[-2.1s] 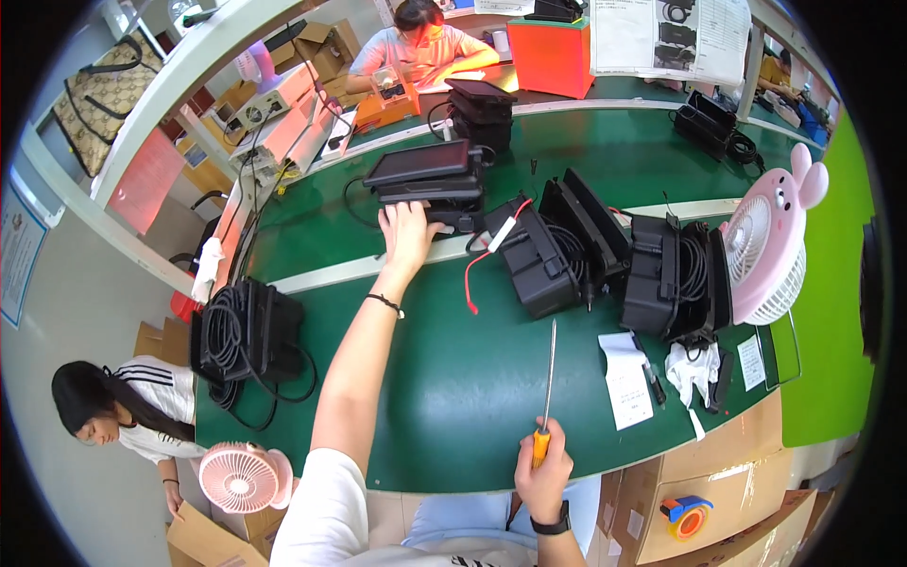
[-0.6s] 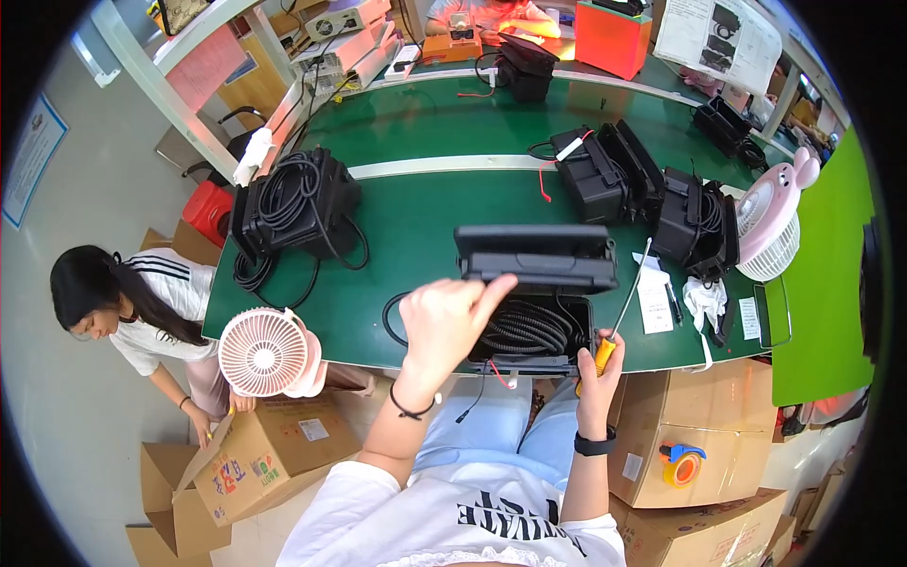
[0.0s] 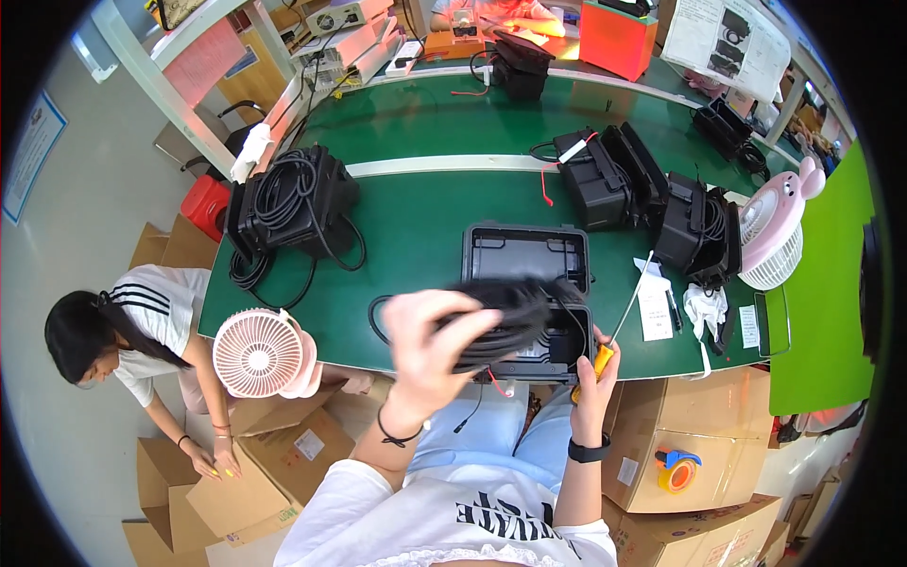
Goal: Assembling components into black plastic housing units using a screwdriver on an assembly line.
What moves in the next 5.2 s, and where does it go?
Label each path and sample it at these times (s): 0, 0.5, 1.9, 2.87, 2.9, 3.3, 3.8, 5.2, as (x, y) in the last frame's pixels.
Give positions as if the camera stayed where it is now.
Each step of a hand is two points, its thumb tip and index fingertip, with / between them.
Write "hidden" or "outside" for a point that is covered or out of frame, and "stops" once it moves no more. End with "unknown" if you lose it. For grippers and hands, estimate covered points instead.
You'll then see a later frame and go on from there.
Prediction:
yellow-handled screwdriver: (615, 335) (613, 333) (615, 340) (616, 250) (616, 250) (649, 281) (639, 329) (644, 340)
coiled black cable: (496, 320) (378, 265) stops
left hand: (494, 346)/(483, 321) (442, 363)/(433, 340) (531, 348)/(534, 317) (529, 381)/(568, 354) (525, 382)/(567, 355) (536, 396)/(560, 358) (534, 387)/(536, 360) (447, 117)/(445, 110)
right hand: (576, 357)/(599, 333) (577, 359)/(599, 332) (578, 359)/(600, 339) (592, 276)/(609, 258) (590, 275)/(606, 257) (601, 308)/(626, 295) (595, 347)/(619, 341) (581, 339)/(611, 338)

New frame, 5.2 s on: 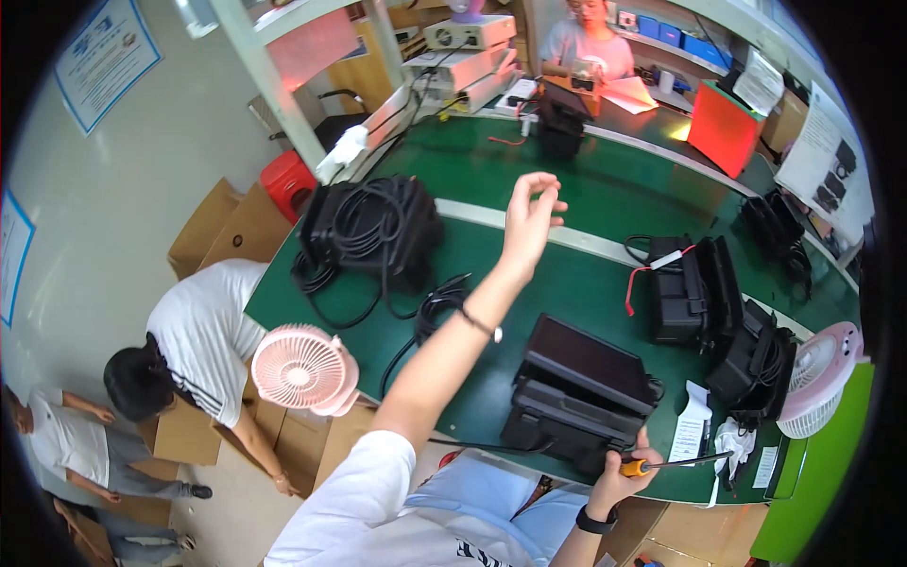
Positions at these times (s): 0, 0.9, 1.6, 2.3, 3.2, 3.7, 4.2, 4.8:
yellow-handled screwdriver: (663, 465) (621, 472) (652, 449) (646, 457) (650, 462) (649, 461) (637, 456) (610, 464)
black housing with solar panel: (578, 400) (535, 408) (551, 399) (553, 397) (561, 401) (549, 405) (544, 415) (543, 418)
black housing with solar panel: (563, 122) (534, 124) (585, 219) (583, 256) stops
left hand: (549, 190)/(548, 180) (525, 150)/(519, 139) (556, 253)/(551, 238) (498, 431)/(482, 407) (483, 463)/(495, 444) (503, 441)/(475, 383) (494, 426)/(486, 353) (495, 424)/(487, 376)
right hand: (608, 448)/(635, 452) (570, 476)/(603, 466) (596, 448)/(623, 448) (603, 447)/(619, 453) (606, 452)/(622, 460) (606, 451)/(620, 460) (599, 457)/(610, 460) (570, 464)/(599, 470)

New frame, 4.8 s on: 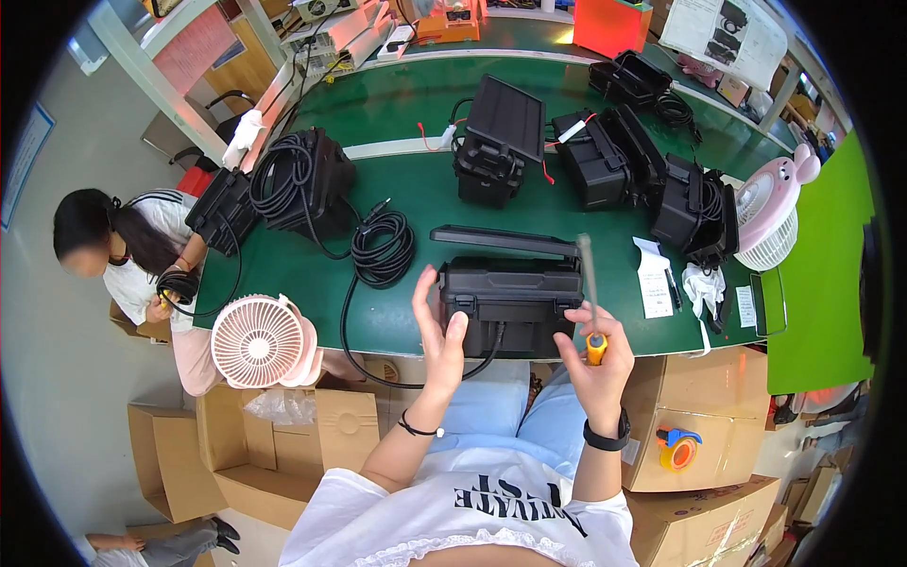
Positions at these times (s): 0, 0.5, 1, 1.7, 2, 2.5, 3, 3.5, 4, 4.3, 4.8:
yellow-handled screwdriver: (594, 320) (563, 303) (574, 309) (608, 360) (564, 381) (548, 368) (544, 370) (534, 383) (522, 371) (518, 379) (668, 360)
black housing with solar panel: (510, 295) (513, 277) (513, 273) (519, 282) (518, 278) (513, 275) (513, 272) (509, 270) (503, 265) (503, 265) (524, 294)
left hand: (466, 314)/(442, 273) (487, 309)/(480, 262) (467, 297)/(473, 274) (531, 290)/(543, 249) (523, 264)/(526, 241) (499, 241)/(499, 239) (495, 243)/(497, 237) (488, 238)/(490, 236) (484, 239)/(485, 236) (482, 244)/(484, 241) (538, 332)/(549, 309)
right hand: (555, 334)/(586, 329) (535, 337)/(572, 312) (534, 323)/(577, 308) (600, 381)/(606, 359) (567, 410)/(577, 388) (559, 403)/(565, 377) (551, 403)/(558, 378) (533, 413)/(537, 385) (526, 410)/(535, 376) (517, 414)/(523, 380) (643, 367)/(649, 352)

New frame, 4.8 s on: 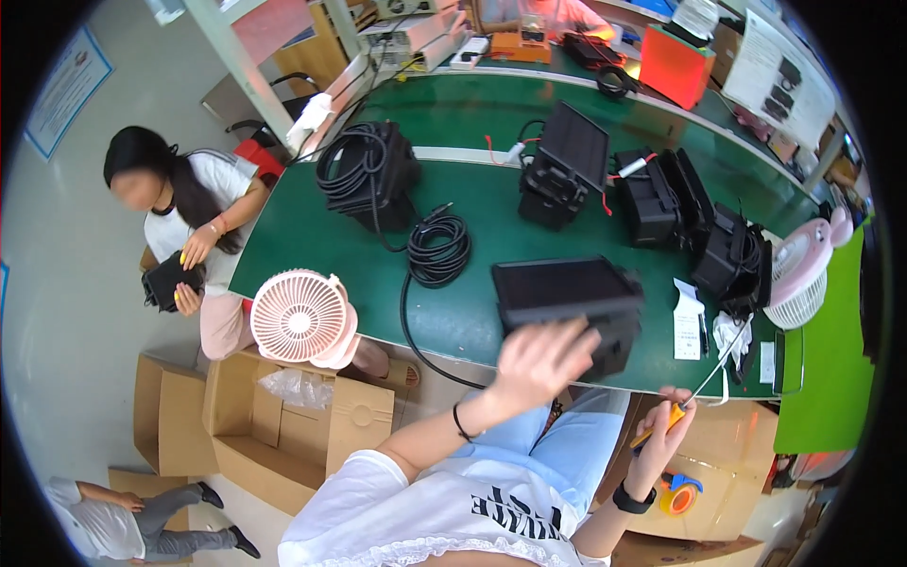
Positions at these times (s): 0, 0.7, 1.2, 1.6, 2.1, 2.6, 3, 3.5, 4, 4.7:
yellow-handled screwdriver: (689, 400) (665, 343) (600, 286) (601, 224) (631, 229) (676, 329) (704, 350) (662, 368) (651, 395) (644, 385)
black housing with solar panel: (570, 315) (566, 345) (514, 327) (500, 351) (458, 297) (440, 182) stops
black housing with solar panel: (563, 167) (563, 167) (563, 167) (565, 166) (581, 197) (599, 290) (602, 337) (578, 320) stops
coiled black cable: (438, 249) (430, 247) (493, 324) (482, 358) (435, 296) (435, 172) (430, 179) stops
coiled black cable: hidden hidden hidden hidden hidden hidden hidden (573, 355) (561, 341) (464, 294)
left hand: (574, 354)/(589, 333) (461, 273)/(449, 235) (486, 392)/(506, 355) (486, 443)/(470, 375) (461, 370)/(417, 300) (470, 232)/(443, 179) (564, 344)/(591, 299) (556, 269)/(544, 220) (538, 325)/(545, 293) (509, 397)/(530, 397)
right hand: (665, 403)/(672, 390) (640, 365)/(648, 353) (574, 302)/(586, 293) (571, 231)/(583, 230) (604, 236)/(613, 236) (650, 346)/(663, 345) (683, 361)/(688, 360) (626, 379)/(646, 375) (613, 396)/(634, 394) (608, 389)/(628, 388)

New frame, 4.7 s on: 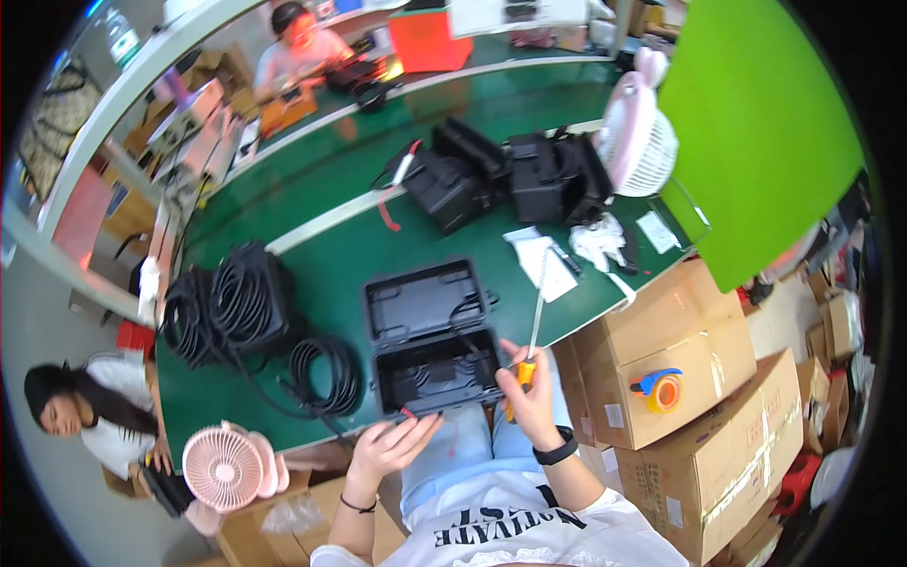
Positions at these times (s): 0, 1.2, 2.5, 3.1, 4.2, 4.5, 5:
yellow-handled screwdriver: (531, 347) (539, 349) (545, 297) (548, 312) (525, 317) (524, 319) (533, 328)
black housing with solar panel: (432, 340) (435, 345) (429, 336) (426, 340) (428, 323) stops
left hand: (418, 432)/(435, 423) (483, 418)/(470, 352) (474, 393)/(452, 352) (427, 411)/(403, 397) (406, 371)/(370, 358) (406, 380)/(377, 356) (398, 370)/(374, 357)
right hand: (498, 373)/(518, 360) (503, 377)/(522, 361) (508, 319)/(524, 322) (511, 326)/(526, 331) (481, 353)/(517, 334) (480, 350)/(516, 339) (482, 348)/(511, 343)

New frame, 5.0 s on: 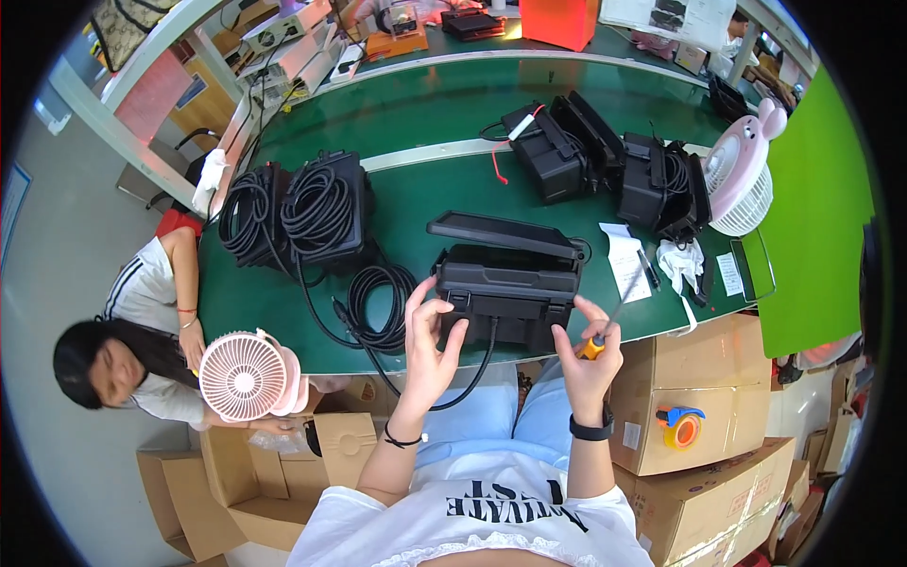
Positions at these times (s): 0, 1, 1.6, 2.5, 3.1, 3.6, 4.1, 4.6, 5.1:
yellow-handled screwdriver: (609, 323) (608, 279) (583, 285) (572, 377) (538, 365) (521, 375) (526, 386) (521, 379) (544, 382)
black housing with solar panel: (507, 286) (506, 285) (492, 303) (496, 275) (496, 271) (489, 272) (489, 271) (492, 271) (499, 280)
left hand: (465, 323)/(447, 303) (461, 303)/(444, 281) (453, 320)/(409, 276) (513, 285)/(513, 238) (480, 247)/(481, 238) (463, 262)/(469, 245) (471, 256)/(474, 241) (467, 258)/(474, 245) (478, 268)/(484, 253)
right hand: (555, 326)/(585, 330) (554, 297)/(589, 292) (542, 308)/(571, 301) (576, 404)/(578, 388) (544, 396)/(552, 375) (525, 405)/(524, 382) (529, 417)/(530, 393) (523, 409)/(531, 384) (552, 415)/(547, 394)

